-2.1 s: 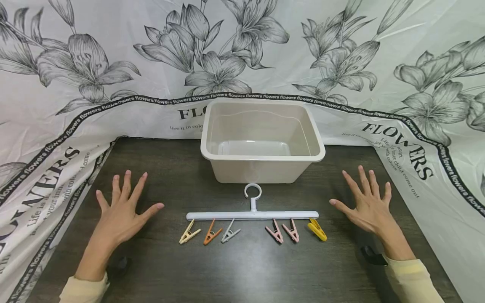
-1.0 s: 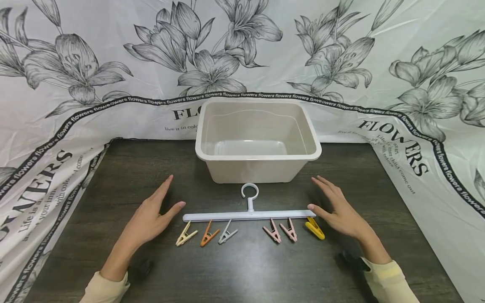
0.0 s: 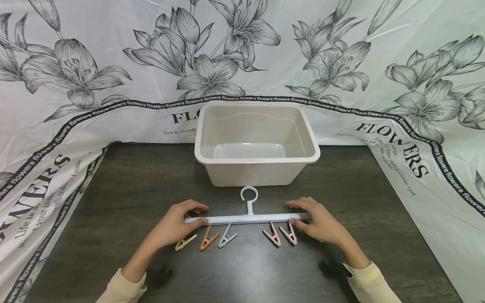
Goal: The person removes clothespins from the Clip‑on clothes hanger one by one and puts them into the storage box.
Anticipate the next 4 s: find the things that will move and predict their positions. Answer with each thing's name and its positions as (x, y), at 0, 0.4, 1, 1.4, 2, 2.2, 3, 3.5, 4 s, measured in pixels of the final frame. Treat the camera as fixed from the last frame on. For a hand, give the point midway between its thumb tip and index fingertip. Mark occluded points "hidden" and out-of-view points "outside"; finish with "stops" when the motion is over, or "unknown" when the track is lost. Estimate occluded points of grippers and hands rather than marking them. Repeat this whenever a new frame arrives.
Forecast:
white clip-on clothes hanger: (250, 218) (250, 218) (249, 219) (250, 218) (249, 216) (249, 216) (249, 211) (249, 198) (243, 198)
yellow clothespin: (316, 234) (316, 234) (316, 234) (320, 238) hidden hidden (328, 216) hidden hidden
pink clothespin: (289, 234) (289, 234) (289, 234) (290, 234) (293, 233) (295, 234) (299, 228) (296, 216) (285, 213)
pink clothespin: (273, 236) (273, 236) (273, 236) (272, 236) (273, 235) (274, 235) (276, 231) (275, 218) (265, 215)
left hand: (205, 216) (208, 223) (208, 224) (207, 225) (203, 226) (203, 225) (200, 220) (207, 206) (210, 205)
right hand: (287, 213) (288, 218) (289, 220) (291, 219) (293, 218) (294, 218) (300, 213) (298, 200) (288, 197)

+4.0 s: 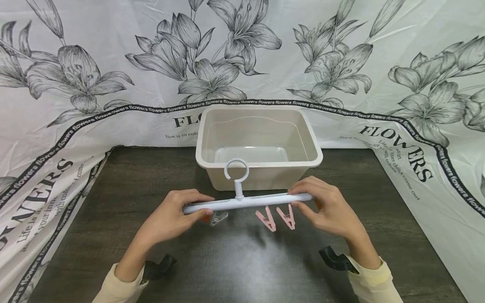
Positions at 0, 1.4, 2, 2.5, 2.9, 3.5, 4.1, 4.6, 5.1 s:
white clip-on clothes hanger: (244, 202) (236, 196) (233, 196) stops
yellow clothespin: hidden (305, 205) (305, 207) (301, 201) (303, 194) (304, 201) (306, 193) (301, 197) (307, 194)
pink clothespin: (287, 217) (275, 209) (273, 210) (272, 205) stops
pink clothespin: (267, 220) (256, 211) (253, 211) (252, 208) (252, 207) (251, 210) stops
left hand: (211, 209) (202, 204) (199, 203) stops
right hand: (289, 201) (300, 201) (299, 205) (300, 201) (302, 196) stops

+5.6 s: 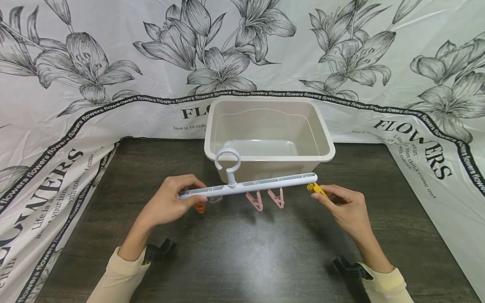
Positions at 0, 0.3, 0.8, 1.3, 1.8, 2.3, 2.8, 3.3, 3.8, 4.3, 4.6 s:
yellow clothespin: (316, 189) (316, 189) (326, 179) (334, 163) (326, 147) (314, 134) (310, 131) hidden hidden hidden hidden
right hand: (313, 194) (314, 195) (325, 187) (333, 169) (327, 152) (316, 137) (310, 134) (309, 133) (311, 143) (315, 155) (317, 162)

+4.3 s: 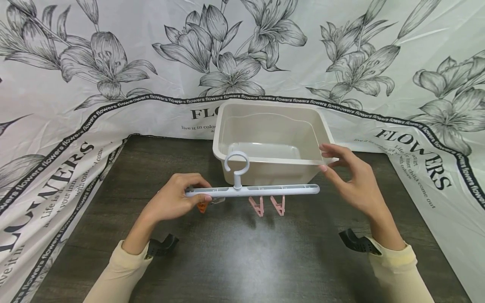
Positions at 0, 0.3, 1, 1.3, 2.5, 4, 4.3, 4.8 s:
pink clothespin: (279, 205) (279, 205) (280, 205) (280, 203) (282, 203) (287, 200) (288, 195) (290, 194)
right hand: (321, 158) (323, 165) (319, 179) (310, 187) (279, 203) (286, 199) (288, 198) (289, 195)

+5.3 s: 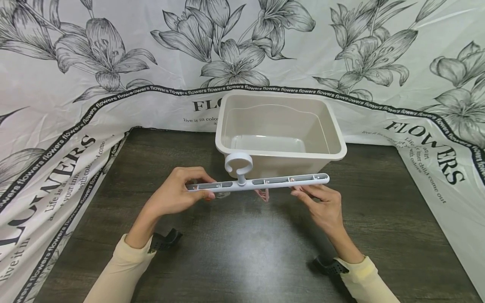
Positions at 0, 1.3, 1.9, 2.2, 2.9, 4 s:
white clip-on clothes hanger: (249, 184) (248, 186) (247, 186) (246, 186) (245, 178) (241, 175)
pink clothespin: (296, 189) (294, 188) (293, 188) (293, 189) (297, 183) (308, 187)
pink clothespin: (263, 194) (263, 196) (261, 197) (262, 197) (259, 190) (255, 186)
right hand: (294, 191) (295, 188) (294, 188) (295, 186) (297, 180) (308, 186)

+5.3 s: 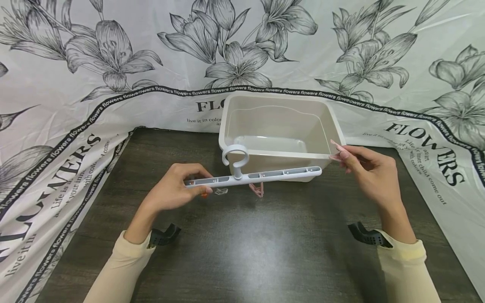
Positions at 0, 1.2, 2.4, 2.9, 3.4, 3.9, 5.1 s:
pink clothespin: (337, 151) (320, 129) hidden hidden hidden hidden hidden
pink clothespin: (258, 189) (258, 192) (257, 192) (258, 191) (259, 188) (261, 184) (267, 184)
right hand: (340, 151) (319, 131) (312, 131) (318, 142) (317, 154) (319, 162) (266, 183)

